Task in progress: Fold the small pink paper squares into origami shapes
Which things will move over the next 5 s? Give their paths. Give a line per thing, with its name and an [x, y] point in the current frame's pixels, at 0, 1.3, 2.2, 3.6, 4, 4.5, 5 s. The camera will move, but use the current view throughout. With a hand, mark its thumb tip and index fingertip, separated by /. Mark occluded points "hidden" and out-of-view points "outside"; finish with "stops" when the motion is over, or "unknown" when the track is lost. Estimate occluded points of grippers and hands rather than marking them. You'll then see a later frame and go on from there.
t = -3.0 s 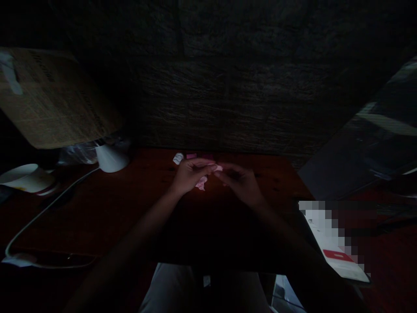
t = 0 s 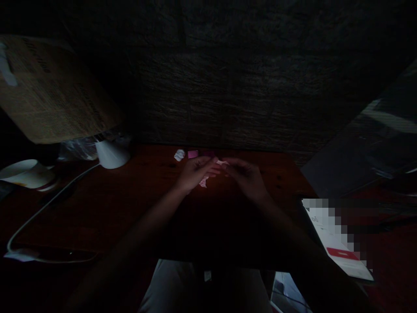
pink origami paper: [221, 163] [216, 167] [216, 164] [216, 164] [216, 165] [202, 152] [215, 165]
left hand: [220, 159]/[220, 162] [219, 161]/[219, 160] [219, 160]/[217, 156] [221, 160]/[221, 158] [221, 158]/[222, 159] [211, 151]/[209, 150] [223, 162]/[219, 166]
right hand: [222, 165]/[220, 162] [215, 169]/[211, 170] [216, 168]/[211, 169] [217, 169]/[212, 173] [216, 168]/[212, 173] [220, 164]/[213, 164] [214, 172]/[214, 169]

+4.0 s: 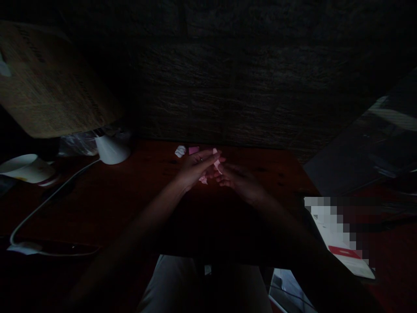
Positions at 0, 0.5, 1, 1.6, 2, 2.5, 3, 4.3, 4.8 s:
pink origami paper: [217, 162] [204, 148] [217, 161] [218, 157] [217, 158] [217, 161] [215, 162] [219, 169] [218, 166]
left hand: [222, 154]/[223, 155] [212, 147]/[210, 146] [225, 158]/[220, 162] [224, 159]/[221, 156] [219, 155]/[222, 151] [222, 157]/[222, 159] [220, 153]/[219, 156] [221, 151]/[220, 160] [222, 158]/[220, 158]
right hand: [218, 165]/[213, 169] [221, 161]/[214, 160] [215, 169]/[215, 165] [219, 165]/[215, 163] [217, 167]/[212, 167] [216, 167]/[213, 168] [215, 168]/[213, 171] [217, 166]/[218, 177] [219, 165]/[216, 172]

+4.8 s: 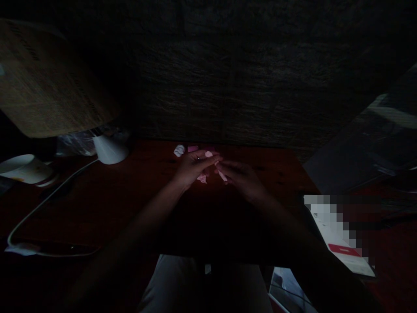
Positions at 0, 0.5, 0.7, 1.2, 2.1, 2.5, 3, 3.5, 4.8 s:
left hand: [221, 158]/[219, 157] [223, 165]/[224, 163] [224, 168]/[226, 167] [219, 164]/[222, 164] [221, 164]/[221, 168] [222, 162]/[221, 163] [220, 157]/[220, 161] [220, 155]/[219, 158] [220, 155]/[217, 153]
right hand: [217, 165]/[215, 172] [223, 160]/[222, 160] [223, 162]/[222, 161] [219, 166]/[218, 163] [219, 164]/[218, 161] [221, 161]/[219, 162] [218, 165]/[217, 163] [214, 167]/[211, 167] [219, 163]/[215, 161]

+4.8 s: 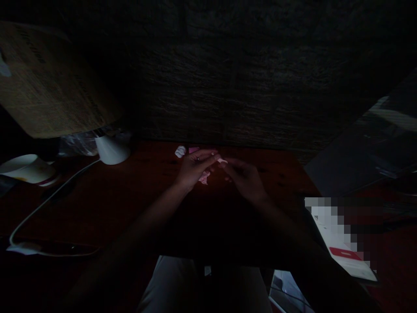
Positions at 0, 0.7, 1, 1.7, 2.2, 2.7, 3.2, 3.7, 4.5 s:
left hand: [221, 156]/[218, 153] [217, 151]/[220, 153] [224, 162]/[222, 157] [224, 162]/[224, 161] [222, 156]/[222, 158] [221, 154]/[223, 158] [221, 152]/[220, 150] [223, 161]/[222, 157] [223, 161]/[222, 155]

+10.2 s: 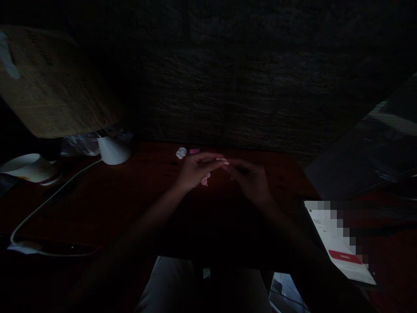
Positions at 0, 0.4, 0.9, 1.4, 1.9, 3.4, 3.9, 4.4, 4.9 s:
right hand: [223, 165]/[222, 162] [222, 167]/[223, 162] [223, 166]/[222, 162] [225, 162]/[224, 159] [228, 159]/[226, 155] [225, 164]/[222, 161] stops

